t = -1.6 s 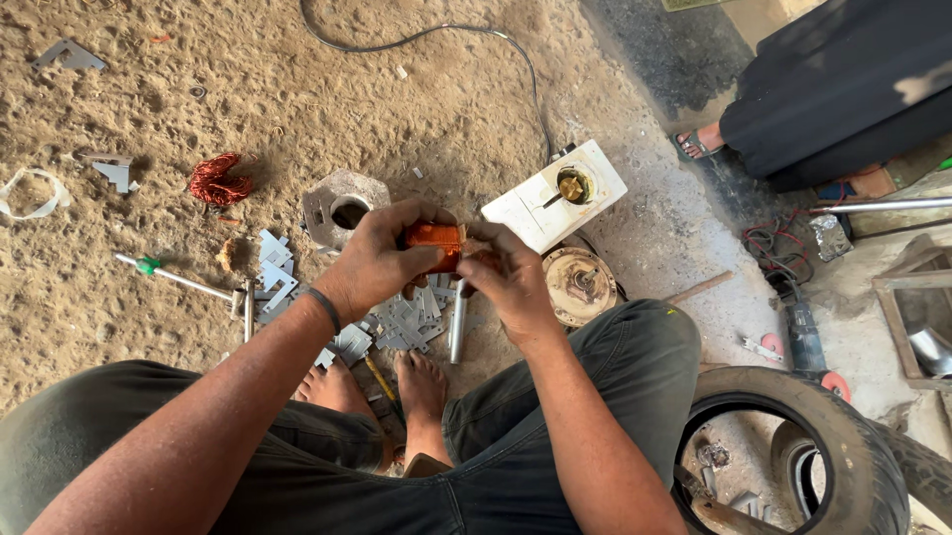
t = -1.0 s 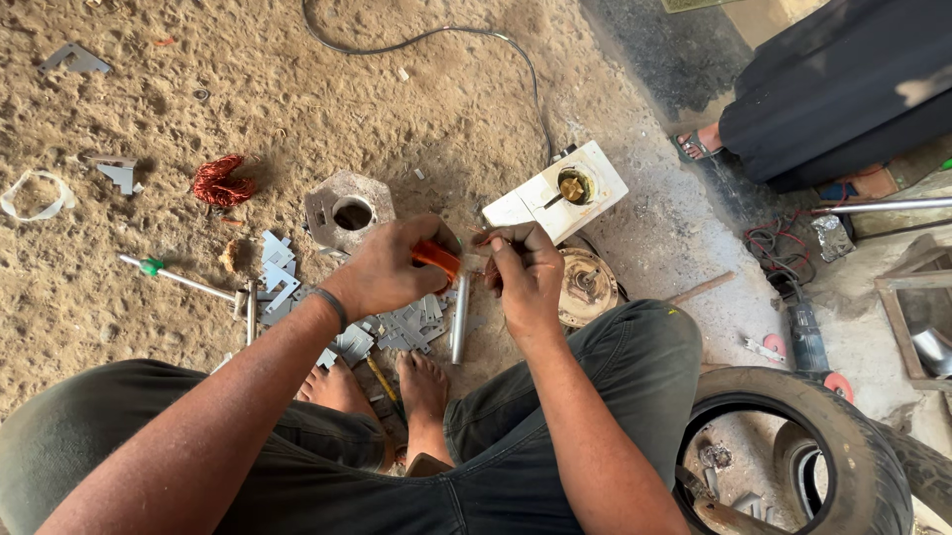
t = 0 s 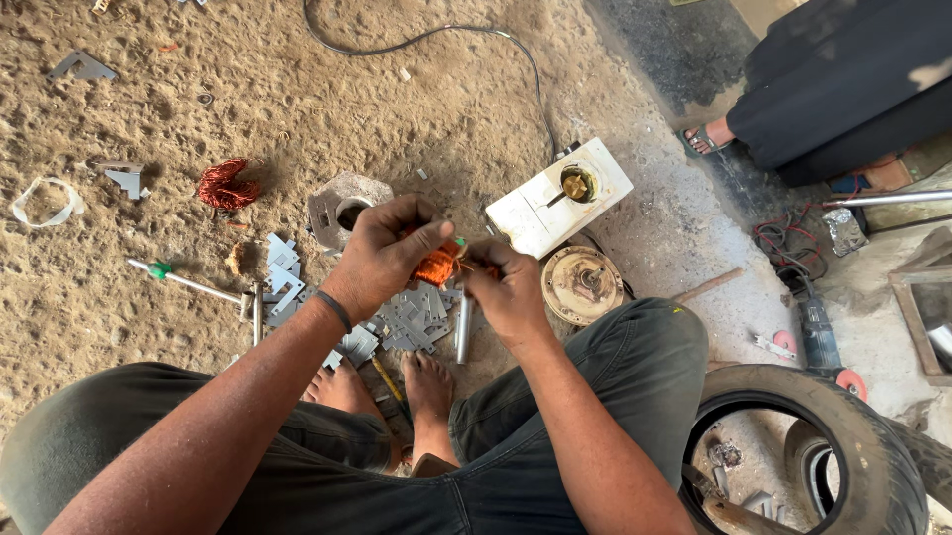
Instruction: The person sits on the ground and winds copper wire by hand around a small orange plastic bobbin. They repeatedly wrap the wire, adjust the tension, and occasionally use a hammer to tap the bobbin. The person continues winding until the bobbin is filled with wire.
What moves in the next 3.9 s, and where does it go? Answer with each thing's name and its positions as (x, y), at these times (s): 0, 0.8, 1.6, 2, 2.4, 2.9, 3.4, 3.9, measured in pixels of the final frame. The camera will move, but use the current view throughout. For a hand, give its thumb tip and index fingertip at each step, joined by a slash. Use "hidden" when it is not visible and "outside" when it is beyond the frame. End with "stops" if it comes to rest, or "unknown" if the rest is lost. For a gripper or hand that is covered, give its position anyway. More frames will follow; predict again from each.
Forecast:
orange bobbin wound with copper wire: (433, 263) (427, 245) (429, 242) (431, 245) (418, 231) (416, 236) (435, 265) (435, 264)
small bundle of copper wire: (489, 270) hidden (479, 271) (489, 271) (472, 271) (512, 280) (512, 273) (497, 270)
left hand: (449, 227)/(442, 233) (430, 203)/(432, 216) (438, 220)/(429, 219) (435, 219)/(425, 222) (418, 195)/(415, 204) (422, 201)/(410, 203) (451, 236)/(437, 234) (447, 232)/(439, 231)
right hand: (463, 262)/(460, 255) (462, 255)/(456, 245) (446, 270)/(453, 259) (462, 262)/(462, 267) (445, 266)/(457, 249) (509, 243)/(501, 257) (513, 230)/(524, 234) (467, 267)/(464, 260)

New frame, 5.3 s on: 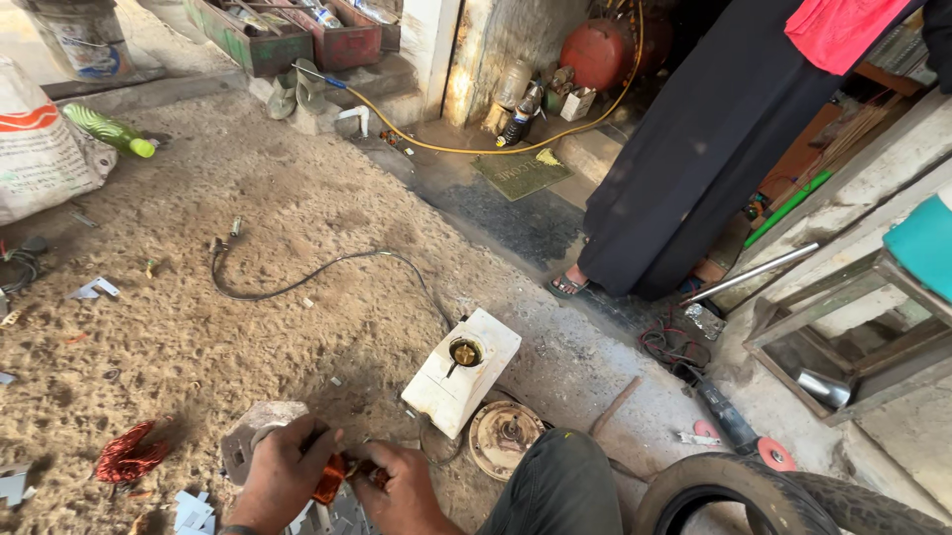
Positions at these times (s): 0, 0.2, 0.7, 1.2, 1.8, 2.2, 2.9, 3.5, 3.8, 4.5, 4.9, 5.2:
orange bobbin wound with copper wire: (329, 477) (332, 479) (303, 448) (314, 459) (342, 470) (348, 462) (357, 441) hidden hidden (311, 429) stops
small bundle of copper wire: (376, 476) (389, 472) (379, 483) (406, 443) (381, 466) (376, 487) (399, 468) (383, 442) (379, 467) (395, 429) (372, 488) (375, 484)
left hand: (335, 433)/(326, 441) (336, 435)/(326, 443) (299, 412)/(303, 426) (322, 415)/(334, 431) (345, 429)/(342, 449) (341, 420)/(322, 449) (352, 410)/(337, 411) (355, 407)/(334, 419) (359, 416)/(335, 424) (297, 380)/(309, 406) (297, 380)/(291, 420) (309, 379)/(296, 411)
right hand: (354, 478)/(348, 457) (365, 471)/(361, 462) (347, 479)/(354, 485) (384, 451)/(374, 424) (357, 466)/(357, 464) (361, 467)/(364, 465) (383, 442)/(375, 438) (372, 444)/(376, 442) (367, 465)/(368, 457) (372, 432)/(374, 418) (349, 459)/(339, 454) (378, 423)/(371, 424)

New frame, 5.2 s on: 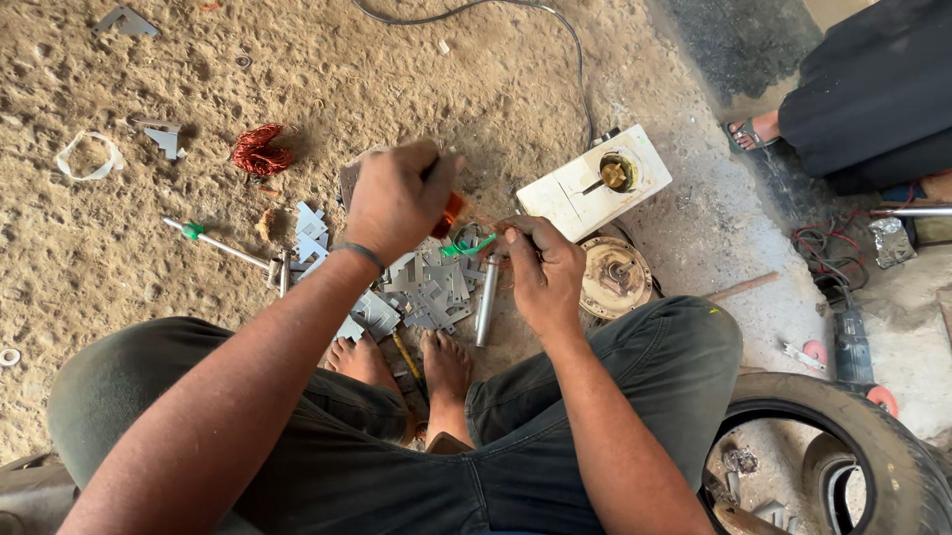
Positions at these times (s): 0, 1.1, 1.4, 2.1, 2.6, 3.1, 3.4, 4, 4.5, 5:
orange bobbin wound with copper wire: (446, 213) (476, 301) (492, 288) (496, 300) (476, 272) (488, 258) (485, 248) (467, 236) (481, 250) (441, 181)
small bundle of copper wire: (485, 291) (502, 284) (540, 235) (535, 270) (517, 260) (556, 256) (559, 249) (533, 251) (533, 251) (548, 265)
left hand: (457, 156)/(432, 186) (501, 268)/(504, 272) (505, 262)/(502, 270) (528, 297)/(518, 287) (506, 231)/(502, 257) (509, 263)/(501, 252) (497, 223)/(496, 228) (474, 185)/(488, 216) (496, 216)/(470, 223) (445, 155)/(425, 158)
right hand: (509, 234)/(500, 233) (502, 236)/(501, 224) (522, 221)/(516, 212) (541, 215)/(534, 215) (495, 262)/(490, 221) (563, 221)/(557, 207) (551, 238)/(545, 217) (506, 252)/(505, 238) (517, 238)/(515, 236) (542, 243)/(545, 247)

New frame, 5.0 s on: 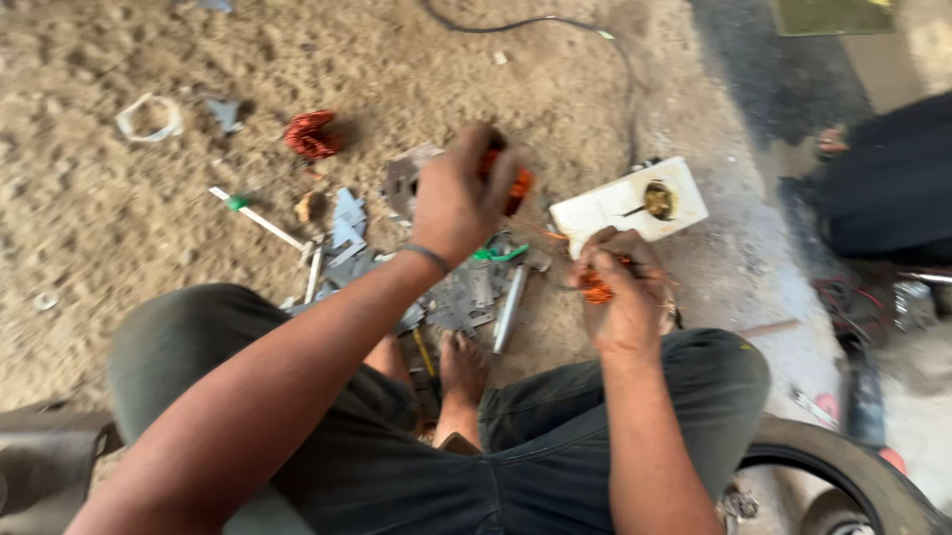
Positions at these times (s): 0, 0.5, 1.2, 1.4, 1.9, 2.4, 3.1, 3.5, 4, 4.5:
orange bobbin wound with copper wire: (509, 180) (539, 216) (540, 234) (528, 192) (523, 218) (520, 190) (517, 199) (533, 212) (526, 213) (531, 223)
small bundle of copper wire: (599, 279) (572, 269) (593, 262) (596, 273) (559, 263) (551, 267) (572, 264) (565, 259) (575, 262) (581, 264)
left hand: (519, 155)/(497, 155) (561, 213)/(537, 195) (560, 207)/(546, 201) (540, 162)/(529, 170) (542, 207)/(514, 198) (536, 186)/(514, 171) (526, 178)/(515, 175) (545, 209)/(529, 192) (541, 212)/(528, 190) (554, 238)/(536, 203)
right hand: (597, 257)/(599, 261) (562, 250)/(558, 239) (594, 233)/(597, 226) (595, 242)/(599, 230) (534, 249)/(543, 233) (534, 253)/(535, 235) (561, 255)/(551, 239) (540, 241)/(542, 230) (544, 245)/(552, 235) (561, 241)/(552, 240)

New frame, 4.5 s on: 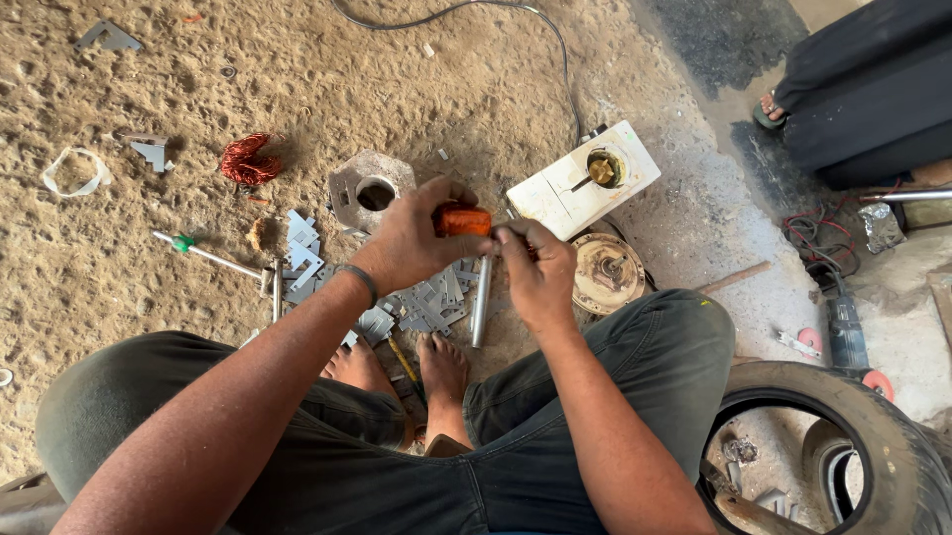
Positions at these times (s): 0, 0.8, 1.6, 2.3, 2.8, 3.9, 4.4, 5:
orange bobbin wound with copper wire: (464, 223) (439, 206) (457, 229) (462, 238) (466, 245) (467, 230) (469, 223) (478, 251)
small bundle of copper wire: (527, 251) (555, 242) (537, 264) (528, 260) hidden (546, 244) (522, 275) (528, 258)
left hand: (489, 234)/(466, 201) (469, 198)/(436, 197) (474, 202)/(455, 221) (472, 206)/(465, 216) (470, 211)/(455, 220) (488, 231)/(478, 200) (468, 211)/(472, 197) (491, 232)/(479, 223)
right hand: (501, 234)/(493, 234) (525, 234)/(530, 214) (539, 228)/(541, 228) (502, 247)/(499, 240) (512, 231)/(505, 230) (522, 226)/(519, 227) (512, 242)/(519, 204) (506, 241)/(502, 238)

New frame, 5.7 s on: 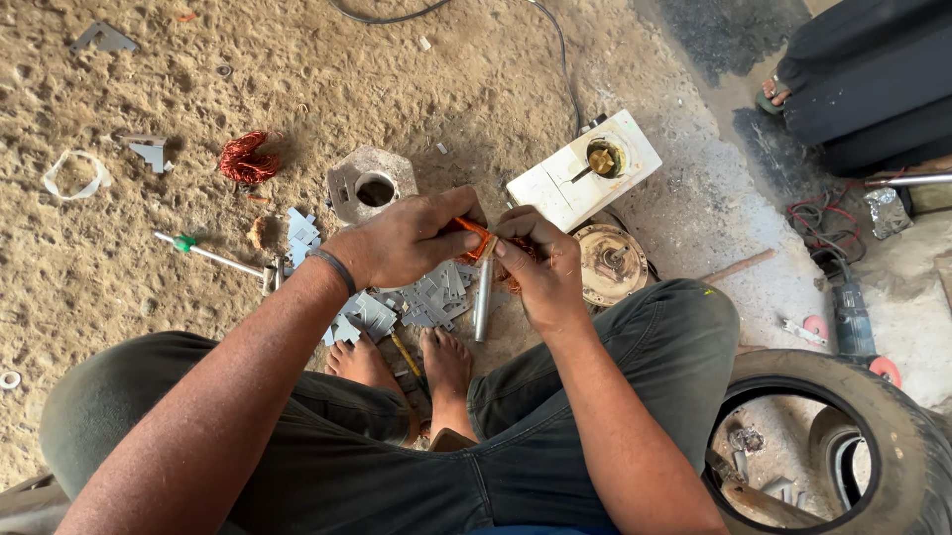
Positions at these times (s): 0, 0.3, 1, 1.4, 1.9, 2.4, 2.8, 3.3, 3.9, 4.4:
orange bobbin wound with copper wire: (472, 241) (469, 243) (442, 212) (437, 205) (452, 204) (462, 226) (426, 188) (471, 205) (446, 209) (451, 231)
small bundle of copper wire: (515, 267) (513, 275) (508, 263) (529, 239) (497, 256) (514, 237) (512, 246) (509, 258) (514, 250) (508, 257)
left hand: (476, 242)/(474, 231) (471, 255)/(466, 242) (454, 199)/(444, 192) (434, 169)/(444, 177) (481, 216)/(455, 189) (484, 249)/(471, 217) (447, 167)/(437, 164) (463, 194)/(458, 178) (436, 169)/(436, 169) (468, 198)/(461, 197)
right hand: (494, 247)/(497, 241) (495, 258)/(489, 246) (478, 253)/(492, 253) (497, 232)/(504, 231) (478, 236)/(480, 226) (516, 210)/(515, 213) (524, 231)/(503, 222) (508, 227)/(527, 224) (506, 223)/(505, 221) (490, 230)/(487, 222)

